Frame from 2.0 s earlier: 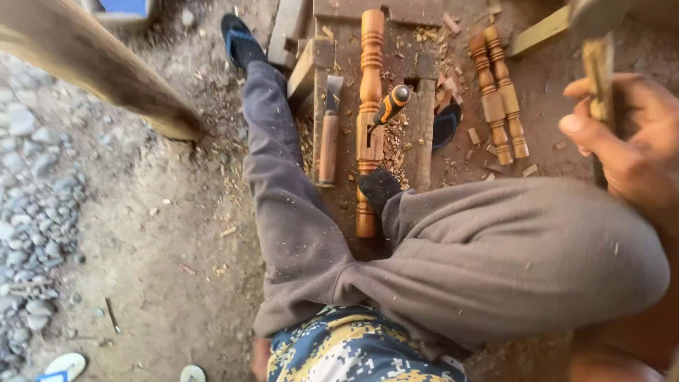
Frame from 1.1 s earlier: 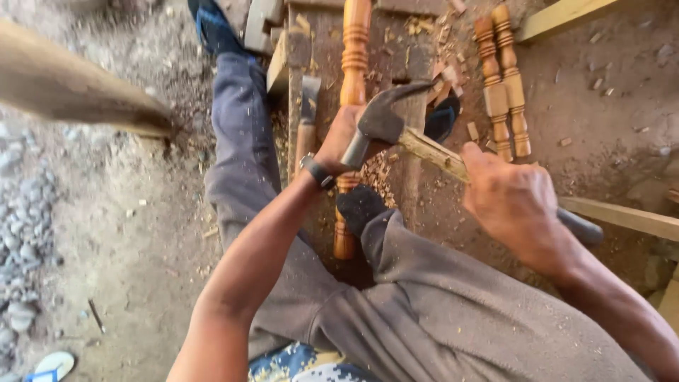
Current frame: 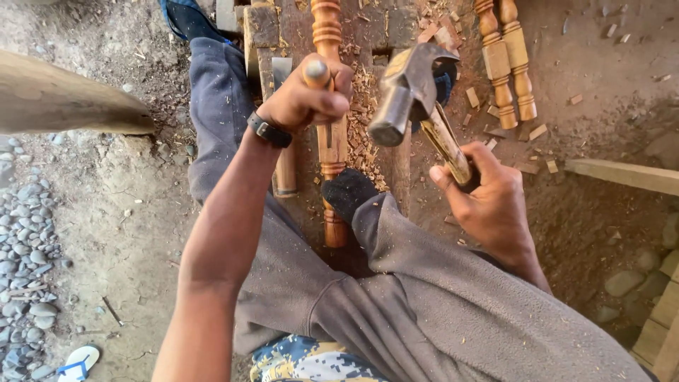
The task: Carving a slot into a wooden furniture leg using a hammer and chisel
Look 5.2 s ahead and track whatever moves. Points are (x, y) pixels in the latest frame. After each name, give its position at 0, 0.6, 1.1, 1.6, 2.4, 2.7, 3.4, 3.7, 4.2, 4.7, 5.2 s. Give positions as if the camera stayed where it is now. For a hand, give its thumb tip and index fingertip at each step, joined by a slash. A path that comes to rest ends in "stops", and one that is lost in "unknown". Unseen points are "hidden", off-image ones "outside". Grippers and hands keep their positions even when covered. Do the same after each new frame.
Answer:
claw hammer with wooden handle and black grip: (439, 136) (443, 130) (632, 171) (656, 156) (424, 125) (448, 122) (404, 97) (399, 88) (396, 124) (396, 124) (399, 113)
chisel with orange and black handle: (321, 93) (316, 86) (341, 109) (340, 105) (335, 47) (318, 96) (243, 285) (246, 302) (249, 282) (237, 303) (225, 284)
turned wooden furniture leg with slot: (332, 133) (332, 133) (332, 133) (332, 133) (332, 133) (332, 133) (332, 133) (332, 133) (336, 145) (325, 153) (325, 153)
left hand: (337, 98)/(329, 100) (351, 83)/(342, 92) (375, 113)/(357, 119) (373, 109)/(363, 116) (361, 6)/(355, 10) (351, 120)/(346, 127) (272, 267)/(263, 268) (270, 277)/(263, 282) (270, 265)/(263, 271) (260, 282)/(254, 289) (256, 252)/(252, 260)
right hand: (437, 174)/(449, 176) (444, 173)/(458, 178) (541, 147)/(556, 163) (593, 119)/(604, 149) (427, 170)/(440, 166) (439, 168)/(451, 170) (404, 115)/(416, 97) (407, 102)/(412, 86) (330, 182)/(327, 133) (381, 153)/(403, 122) (412, 140)/(424, 123)

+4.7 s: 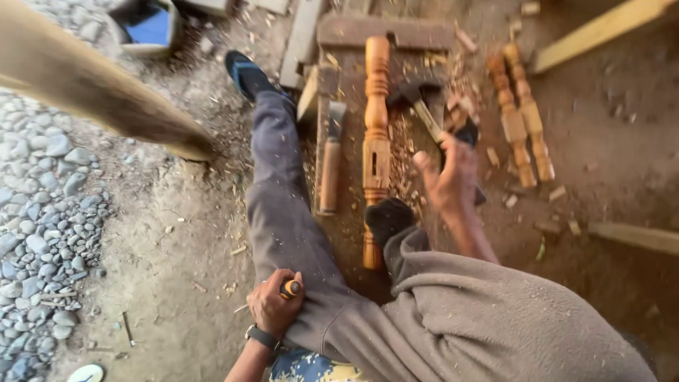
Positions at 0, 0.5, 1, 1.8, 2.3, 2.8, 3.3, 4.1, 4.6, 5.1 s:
claw hammer with wooden handle and black grip: (435, 132) (432, 135) (454, 167) (499, 178) (568, 162) (455, 140) (467, 142) (473, 132) (480, 145) (576, 180)
chisel with orange and black handle: (274, 295) (279, 250) (350, 120) (381, 145) (383, 147) (398, 167) (382, 121) (363, 100) (383, 146) (383, 153)
left hand: (297, 277)/(291, 282) (308, 226)/(303, 233) (382, 114)/(370, 123) (409, 151)/(391, 154) (411, 152)/(407, 151) (421, 163)/(413, 156) (403, 135)/(386, 134) (390, 93)/(383, 93) (408, 139)/(400, 142) (413, 162)/(393, 162)
right hand: (418, 162)/(437, 139) (443, 164)/(454, 150) (450, 202)/(454, 200) (472, 190)/(483, 212) (530, 162)/(540, 169) (454, 181)/(469, 184) (457, 193)/(470, 196) (455, 185)/(471, 188) (465, 183)/(479, 191) (526, 179)/(542, 186)

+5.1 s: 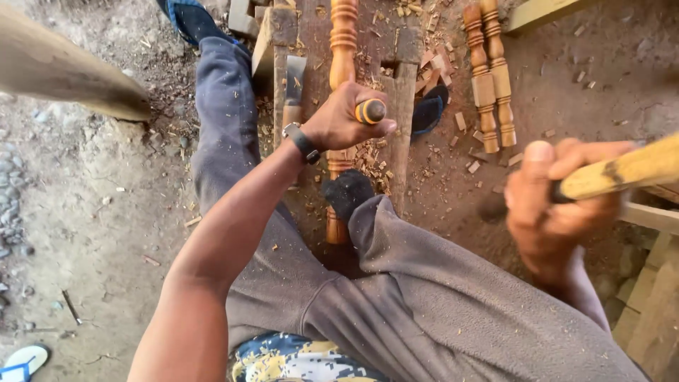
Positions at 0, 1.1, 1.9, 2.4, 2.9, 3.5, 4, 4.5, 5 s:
claw hammer with wooden handle and black grip: (605, 178) (480, 103) (479, 109) (403, 102) (396, 106) stops
chisel with orange and black handle: (361, 117) (354, 64) (315, 66) (267, 284) (250, 283) (247, 280) (243, 280) (248, 275) (249, 273)
turned wooden furniture leg with slot: (342, 125) (342, 125) (342, 125) (342, 125) (347, 135) (374, 119) (412, 78) (344, 103) (324, 141)
left hand: (394, 127)/(372, 127) (379, 52)/(361, 56) (363, 59)/(345, 73) (280, 259)/(271, 272) (271, 261)/(263, 275) (267, 256)/(259, 272) (267, 259)/(257, 274) (270, 252)/(260, 270) (271, 252)/(262, 270)
right hand: (518, 152)/(537, 162) (451, 163)/(466, 168) (454, 148)/(470, 149) (398, 111)/(410, 96) (340, 168)/(366, 135) (388, 151)/(349, 129) (380, 147)/(401, 102) (337, 165)/(365, 118) (326, 187)/(340, 151)

